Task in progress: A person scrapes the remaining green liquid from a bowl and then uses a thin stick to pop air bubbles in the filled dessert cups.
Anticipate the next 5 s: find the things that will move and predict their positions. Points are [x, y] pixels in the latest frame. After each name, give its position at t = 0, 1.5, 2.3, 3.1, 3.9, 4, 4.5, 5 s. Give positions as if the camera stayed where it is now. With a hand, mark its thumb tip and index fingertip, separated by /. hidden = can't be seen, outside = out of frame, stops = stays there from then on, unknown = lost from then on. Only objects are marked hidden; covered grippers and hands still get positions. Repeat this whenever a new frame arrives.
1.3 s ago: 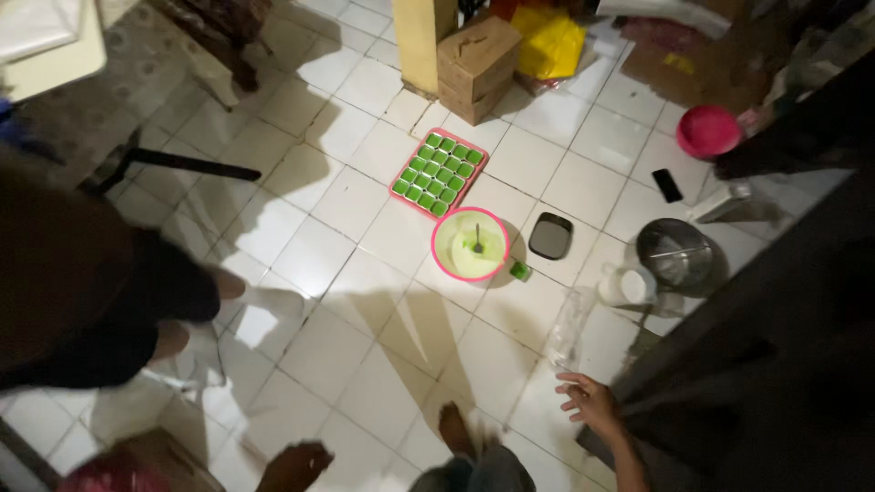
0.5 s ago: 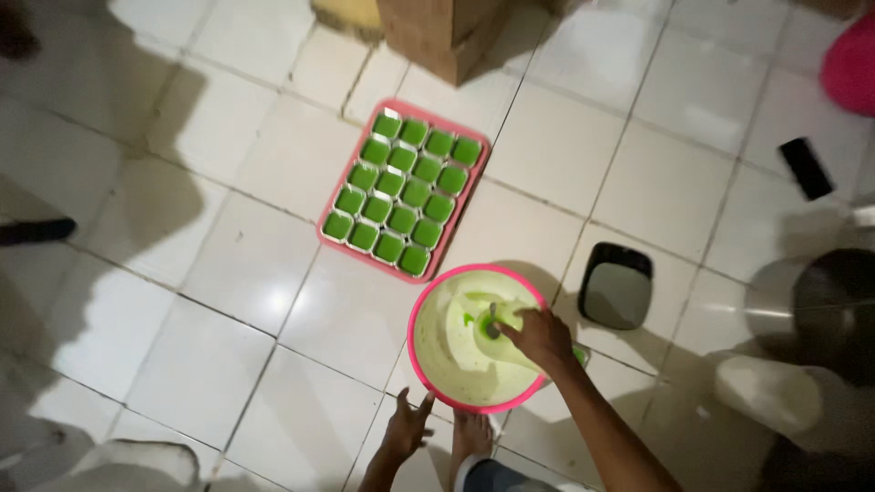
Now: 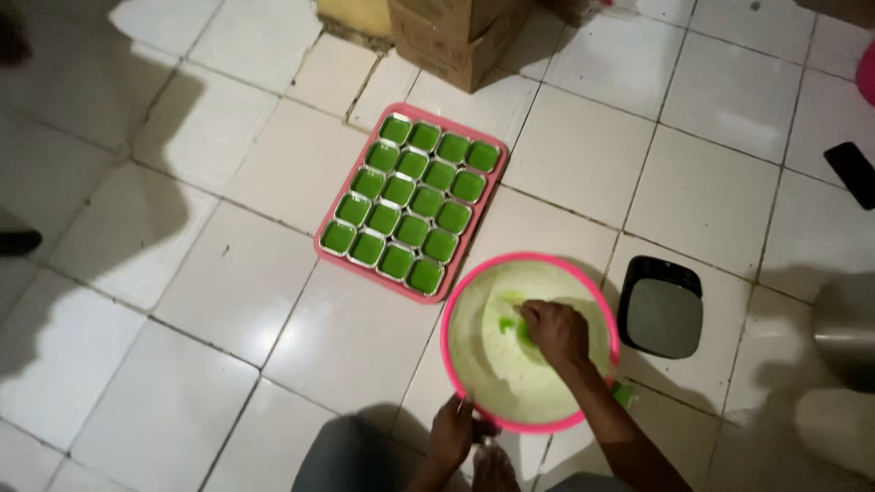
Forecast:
thin metal spoon: [524, 317] [457, 202] [458, 213] [434, 195] [431, 209] [431, 206] [467, 182] [482, 174]
pink-rimmed plastic bowl: [530, 342] [592, 224] stops
left hand: [470, 391]/[482, 411] [419, 329]/[397, 366] stops
right hand: [519, 308]/[533, 325] [484, 223]/[483, 215] [486, 244]/[487, 240] [467, 215]/[465, 208] [464, 233]/[462, 226] [465, 229]/[463, 223] [510, 198]/[511, 222] [513, 188]/[515, 193]

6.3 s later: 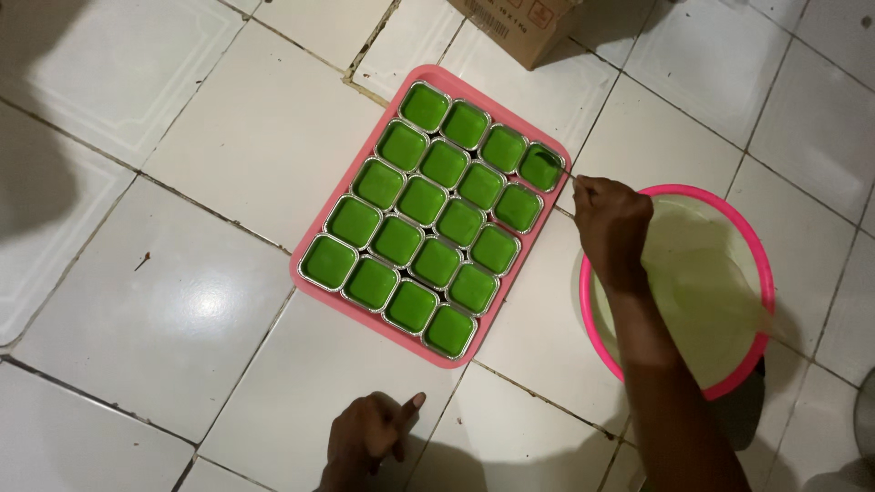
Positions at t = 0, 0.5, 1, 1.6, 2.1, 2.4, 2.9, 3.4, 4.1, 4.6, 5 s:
thin metal spoon: [566, 171] [565, 180] [523, 174] [521, 177] [504, 218] [511, 197] [504, 212] [487, 145] [482, 148] [450, 129] [453, 117]
left hand: [423, 392]/[410, 442] [419, 390]/[409, 439] [419, 389]/[410, 437] [419, 390]/[415, 441] [417, 390]/[412, 440] [419, 390]/[406, 443] [417, 391]/[397, 451] [418, 393]/[410, 442] [418, 390]/[409, 438] [418, 391]/[409, 443] [418, 391]/[400, 459]
right hand: [588, 183]/[599, 218] [583, 193]/[578, 216] [540, 178]/[545, 204] [534, 186]/[540, 207] [521, 232]/[521, 229] [524, 208]/[525, 210] [519, 229]/[517, 226] [503, 145]/[516, 175] [492, 157]/[499, 183] [465, 132]/[472, 161] [466, 121]/[474, 149]

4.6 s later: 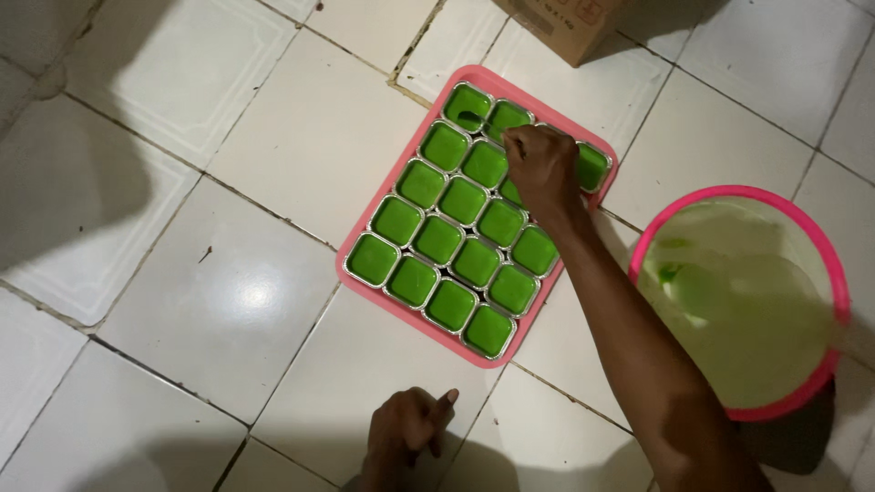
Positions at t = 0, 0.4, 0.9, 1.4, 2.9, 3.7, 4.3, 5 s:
thin metal spoon: [494, 128] [496, 116] [495, 123] [491, 128] [464, 173] [506, 178] [504, 182] [489, 228]
right hand: [509, 131]/[516, 160] [510, 120]/[518, 148] [509, 127]/[514, 157] [505, 137]/[503, 142] [475, 189]/[475, 192] [518, 192]/[516, 195] [520, 196]/[517, 199] [508, 246]/[505, 244]

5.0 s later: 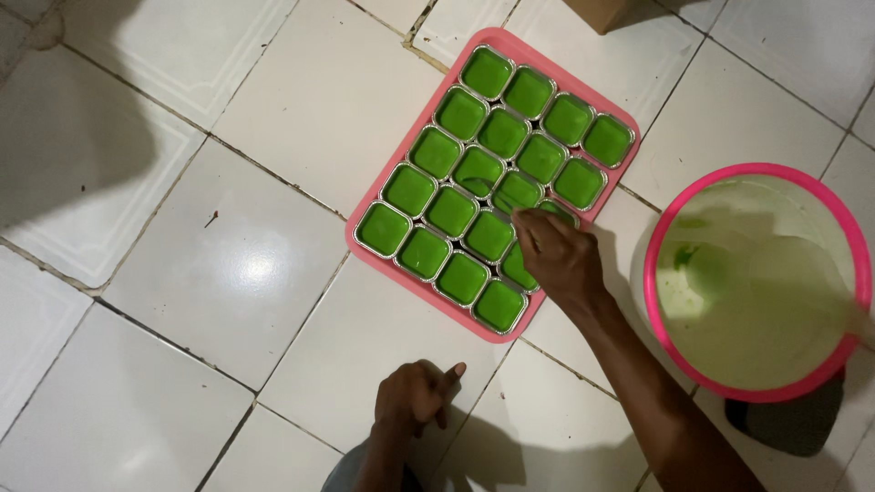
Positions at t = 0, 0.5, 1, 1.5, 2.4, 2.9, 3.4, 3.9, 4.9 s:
thin metal spoon: [502, 200] [504, 198] [500, 200] [502, 199] [464, 174] [464, 173] [446, 203] [437, 201] [435, 221]
right hand: [520, 219]/[517, 216] [523, 222]/[523, 218] [522, 222]/[523, 228] [523, 219]/[522, 222] [478, 188]/[478, 200] [479, 189]/[480, 197] [467, 226]/[460, 216] [453, 222]/[450, 219] [453, 242]/[449, 232]

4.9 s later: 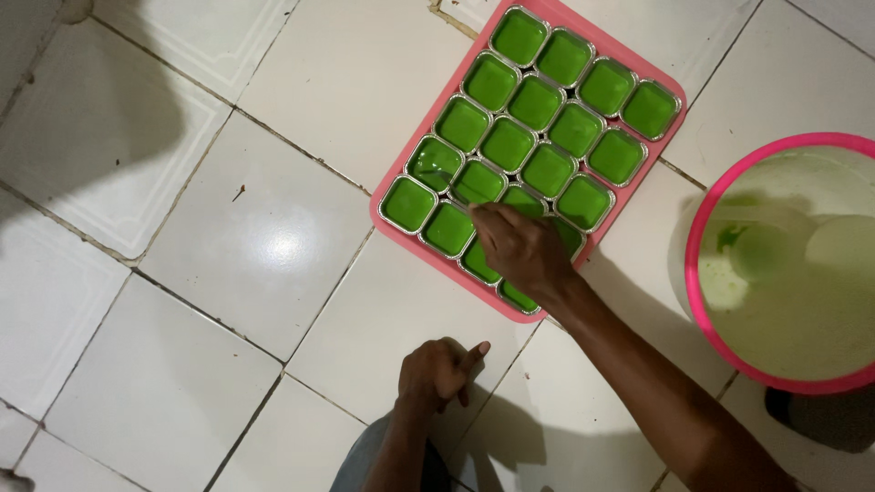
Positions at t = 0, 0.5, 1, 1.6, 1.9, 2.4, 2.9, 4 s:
thin metal spoon: [459, 194] [456, 203] [438, 210] [439, 231] [442, 216] [484, 221] [507, 210] [503, 217]
right hand: [478, 216]/[474, 206] [475, 222]/[472, 214] [459, 230]/[454, 234] [459, 254]/[455, 255] [462, 238]/[458, 241] [520, 238]/[507, 231] [532, 229]/[528, 230] [527, 239]/[520, 241]

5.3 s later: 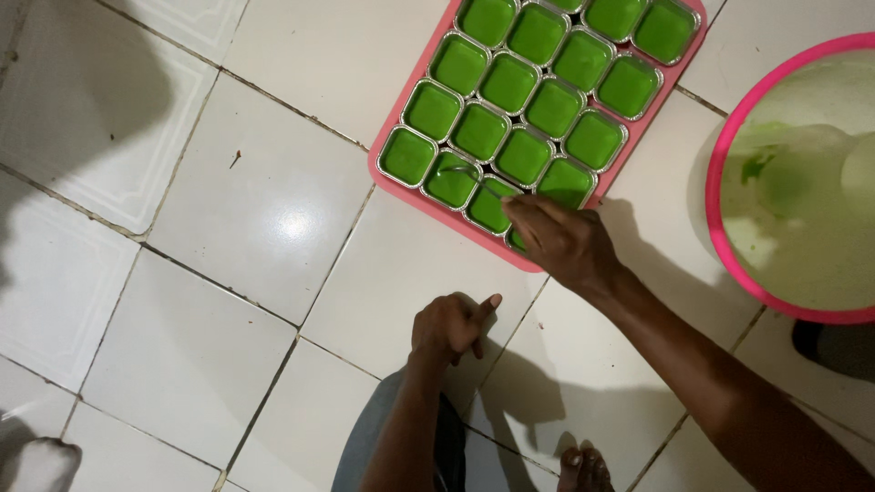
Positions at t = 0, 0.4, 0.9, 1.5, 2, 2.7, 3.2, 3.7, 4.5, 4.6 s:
thin metal spoon: [487, 187] [492, 194] [497, 199] [565, 169] [562, 176] [563, 173] [538, 218] [531, 214] [534, 228] [544, 225]
right hand: [511, 213]/[508, 213] [517, 217]/[512, 218] [528, 221]/[518, 222] [593, 187]/[590, 188] [588, 197]/[587, 188] [584, 191]/[586, 186] [569, 243]/[564, 241] [553, 241]/[546, 239] [557, 249]/[547, 247] [574, 253]/[562, 249]

